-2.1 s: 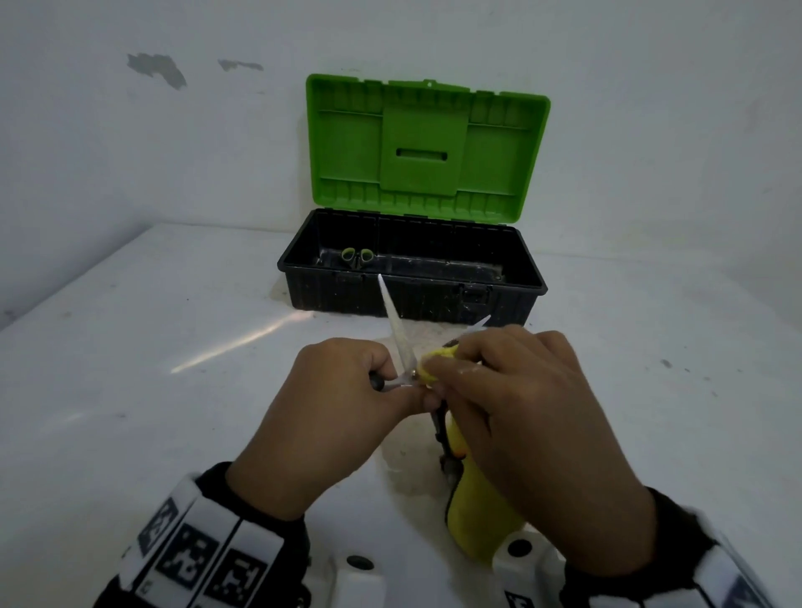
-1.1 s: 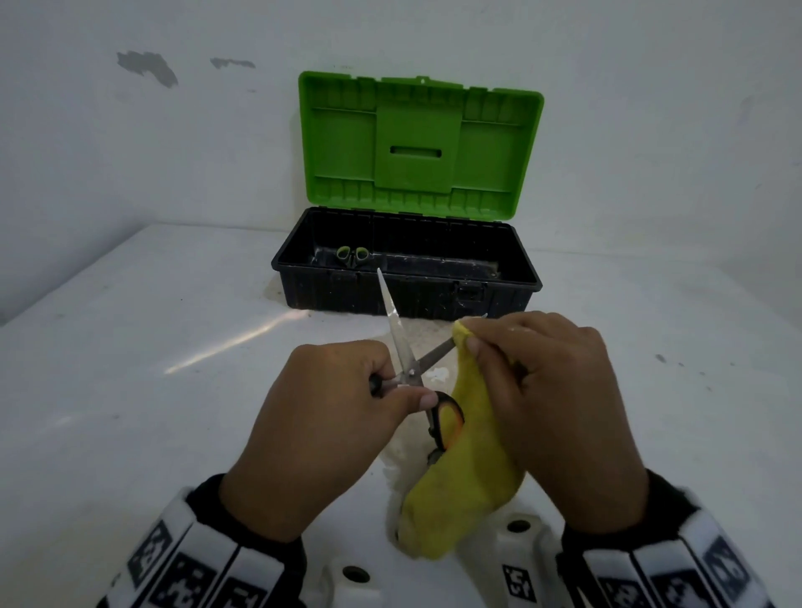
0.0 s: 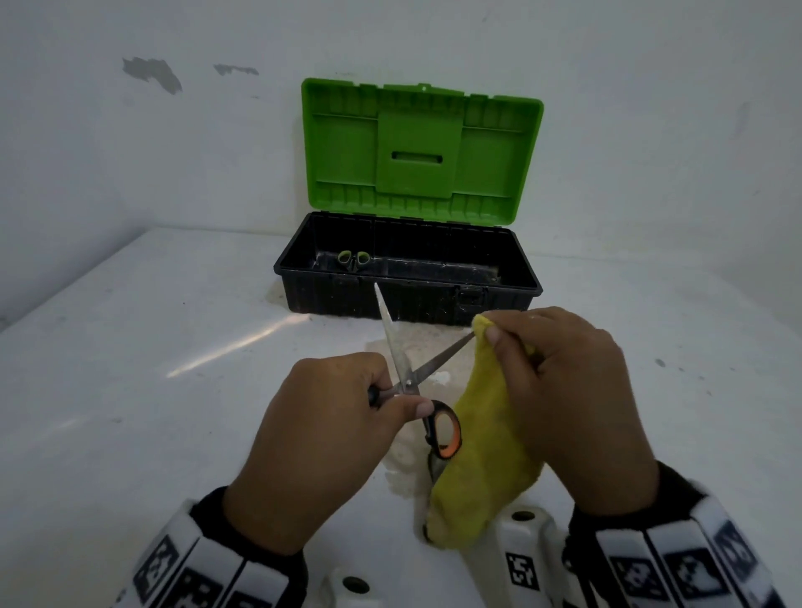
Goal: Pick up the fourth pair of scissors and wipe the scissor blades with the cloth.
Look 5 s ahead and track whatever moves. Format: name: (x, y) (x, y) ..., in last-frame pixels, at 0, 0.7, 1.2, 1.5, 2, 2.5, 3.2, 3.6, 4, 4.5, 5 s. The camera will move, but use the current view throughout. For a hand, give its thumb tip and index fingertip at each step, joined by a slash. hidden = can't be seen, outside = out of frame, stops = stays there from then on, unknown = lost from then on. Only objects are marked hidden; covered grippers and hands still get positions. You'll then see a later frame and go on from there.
orange and black handled scissors: (409, 382) (409, 383) (407, 381) (408, 380) (404, 392) (408, 401) (396, 363) (376, 374) (394, 387) (393, 389) (392, 400)
yellow and grey cloth: (482, 445) (486, 471) (505, 419) (469, 472) (480, 485) (503, 439) (520, 445) (523, 443) (480, 459) (440, 456) (444, 469)
left hand: (439, 397)/(384, 420) (441, 398)/(371, 419) (437, 393)/(374, 416) (437, 397)/(370, 412) (435, 408)/(373, 426) (428, 410)/(389, 432) (366, 372)/(377, 367) (349, 327)/(351, 334) (359, 322)/(372, 348) (364, 319)/(377, 343) (366, 329)/(376, 357)
right hand: (496, 326)/(483, 316) (466, 354)/(456, 337) (514, 322)/(504, 306) (447, 387)/(427, 369) (443, 396)/(424, 376) (507, 346)/(494, 331) (539, 353)/(523, 343) (539, 347)/(526, 339) (457, 391)/(436, 368) (420, 411)/(416, 381) (427, 392)/(419, 376)

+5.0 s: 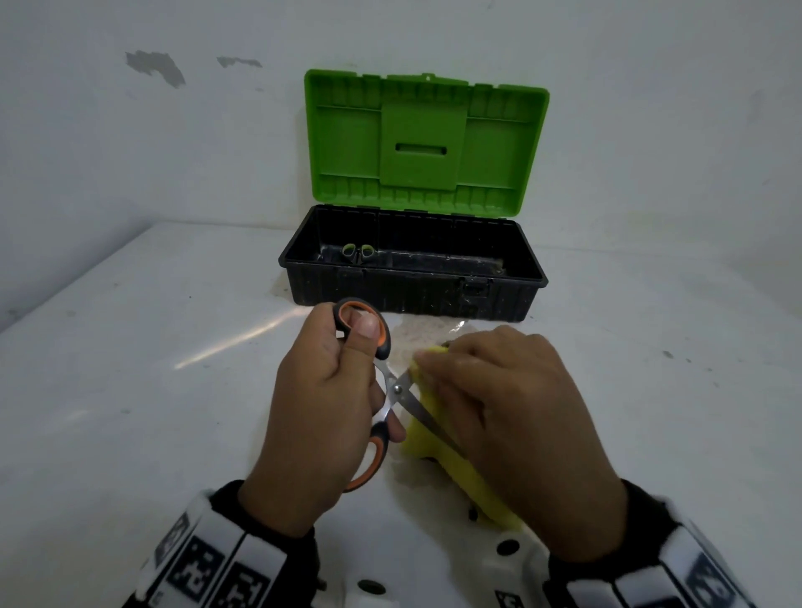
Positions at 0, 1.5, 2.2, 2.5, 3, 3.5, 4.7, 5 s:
orange and black handled scissors: (397, 389) (397, 386) (400, 377) (402, 371) (402, 372) (405, 372) (397, 371) (396, 377)
yellow and grey cloth: (449, 456) (434, 459) (448, 471) (418, 375) (447, 508) (449, 493) (459, 468) (459, 476)
left hand: (370, 318)/(380, 346) (384, 315)/(384, 343) (399, 315)/(394, 334) (404, 316)/(397, 327) (402, 317)/(399, 328) (403, 316)/(401, 329) (353, 304)/(378, 328) (358, 304)/(379, 333)
right hand: (432, 380)/(424, 365) (423, 400)/(415, 382) (426, 392)/(412, 379) (411, 403)/(400, 394) (417, 405)/(406, 394) (421, 405)/(406, 393) (445, 383)/(423, 366) (434, 408)/(426, 389)

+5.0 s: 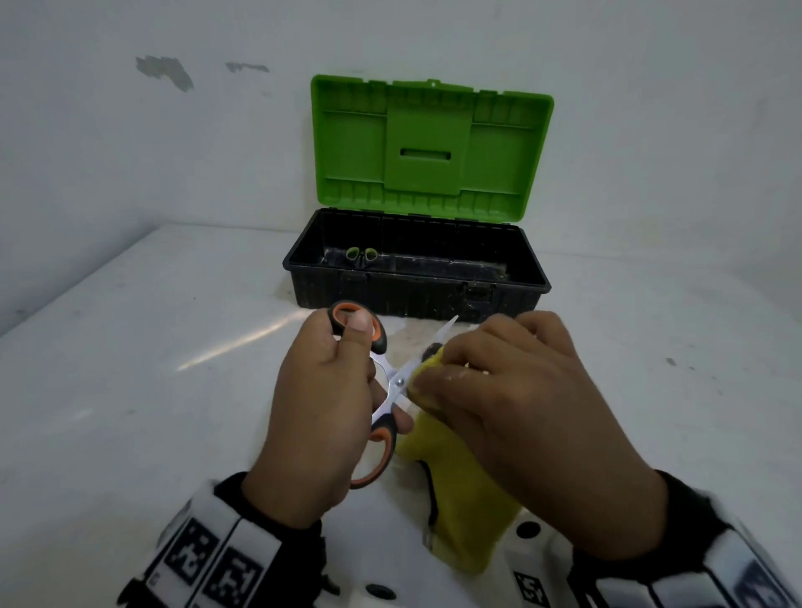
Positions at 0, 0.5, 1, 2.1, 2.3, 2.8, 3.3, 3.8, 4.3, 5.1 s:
orange and black handled scissors: (399, 382) (403, 385) (402, 388) (412, 402) (404, 398) (414, 402) (411, 405) (413, 413) (424, 428) (401, 335)
yellow and grey cloth: (461, 483) (459, 487) (466, 454) (461, 408) (444, 403) (455, 399) (458, 401) (468, 400) (474, 342) (433, 428)
left hand: (362, 308)/(382, 337) (376, 309)/(387, 343) (371, 314)/(388, 347) (386, 330)/(396, 360) (378, 326)/(394, 356) (389, 322)/(400, 355) (392, 324)/(400, 358) (401, 335)/(406, 370) (405, 339)/(416, 376) (407, 333)/(422, 347)
right hand: (436, 414)/(428, 394) (432, 408)/(417, 400) (471, 354)/(454, 345) (512, 331)/(511, 334) (447, 391)/(450, 361) (451, 379)/(443, 353) (459, 371)/(452, 357) (471, 367)/(469, 359) (519, 335)/(501, 324) (445, 433)/(444, 384)

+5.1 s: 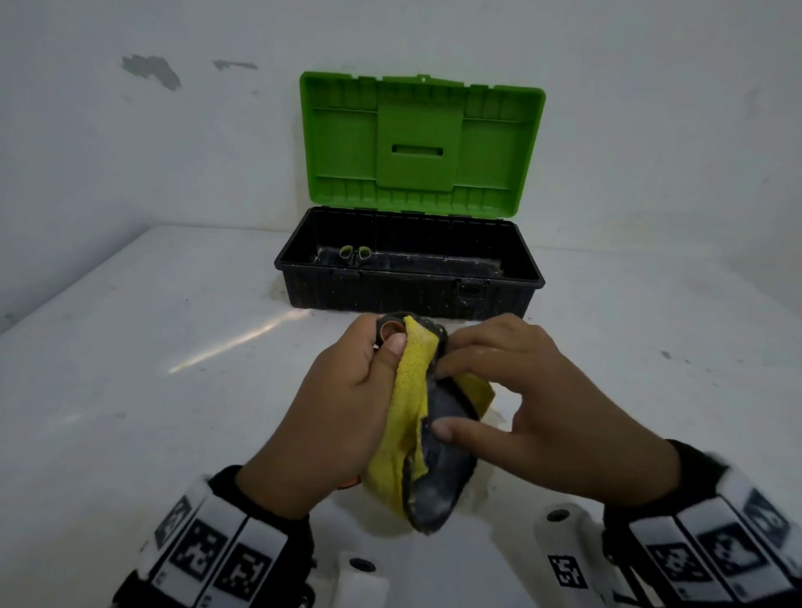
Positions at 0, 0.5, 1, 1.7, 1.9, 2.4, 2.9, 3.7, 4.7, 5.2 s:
orange and black handled scissors: (391, 333) (405, 350) (409, 393) (412, 411) (374, 377) (390, 351) (400, 362) (419, 379) (403, 378) (348, 341)
yellow and grey cloth: (424, 426) (441, 432) (454, 423) (496, 429) (529, 391) (435, 408) (437, 425) (456, 458) (447, 454) (545, 417)
left hand: (396, 331)/(412, 345) (410, 337)/(414, 355) (417, 342)/(414, 363) (404, 336)/(402, 357) (347, 300)/(359, 328) (338, 283)/(364, 310) (349, 298)/(365, 327) (384, 311)/(382, 335) (351, 314)/(372, 339) (279, 295)/(312, 307)
right hand: (436, 431)/(434, 382) (438, 411)/(470, 409) (464, 422)/(451, 393) (480, 400)/(481, 409) (535, 354)/(516, 366) (427, 397)/(417, 355) (413, 371)/(421, 390) (446, 394)/(430, 413) (415, 384)/(431, 416) (534, 369)/(557, 391)

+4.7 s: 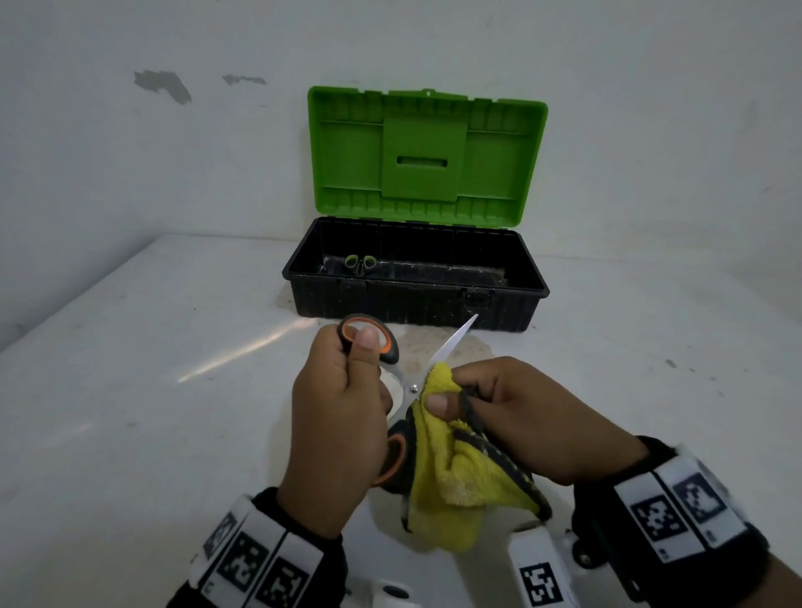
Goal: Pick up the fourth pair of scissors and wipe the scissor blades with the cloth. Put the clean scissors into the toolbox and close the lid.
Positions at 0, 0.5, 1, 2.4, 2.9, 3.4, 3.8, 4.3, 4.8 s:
orange and black handled scissors: (414, 389) (359, 351) (408, 324) (416, 330) (430, 349) (456, 232) (432, 254) (423, 276) (422, 276)
yellow and grey cloth: (454, 464) (551, 426) (569, 417) stops
left hand: (362, 325)/(382, 350) (291, 307)/(323, 318) (353, 305)/(377, 305) (393, 382)/(395, 366) (387, 343)/(391, 335) (365, 260)/(305, 242) (364, 267)/(305, 248) stops
right hand: (425, 394)/(441, 426) (542, 378)/(564, 401) (599, 379)/(578, 339) (441, 363)/(420, 383) (457, 347)/(437, 372) (457, 255)/(456, 260) (433, 264)/(433, 266) (429, 289)/(433, 293) (483, 213)/(488, 239)

